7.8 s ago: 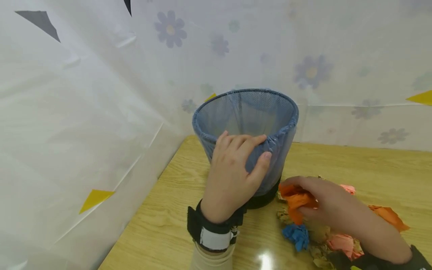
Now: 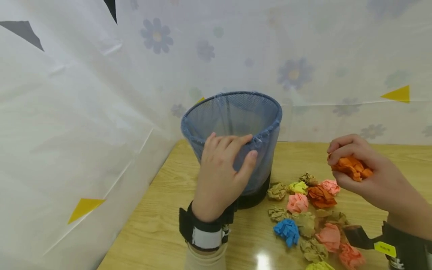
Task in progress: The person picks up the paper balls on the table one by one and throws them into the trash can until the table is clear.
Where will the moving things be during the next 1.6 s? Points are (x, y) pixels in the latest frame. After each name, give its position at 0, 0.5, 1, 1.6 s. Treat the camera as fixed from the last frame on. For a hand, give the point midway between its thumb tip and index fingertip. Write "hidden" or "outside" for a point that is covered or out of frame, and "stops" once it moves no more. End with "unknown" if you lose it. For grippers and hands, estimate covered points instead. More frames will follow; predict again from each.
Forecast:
orange crumpled paper ball: (352, 168) (335, 161) (324, 150) hidden
right hand: (335, 170) (321, 164) (310, 155) unknown

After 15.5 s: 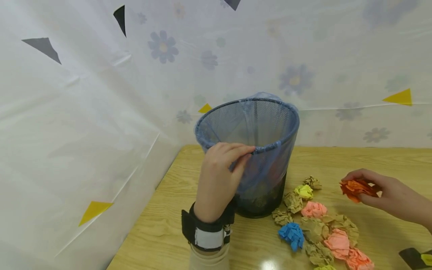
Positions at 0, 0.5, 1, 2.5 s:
dark orange crumpled paper ball: (357, 189) (358, 182) (349, 172) hidden
right hand: (352, 188) (350, 181) (342, 173) unknown

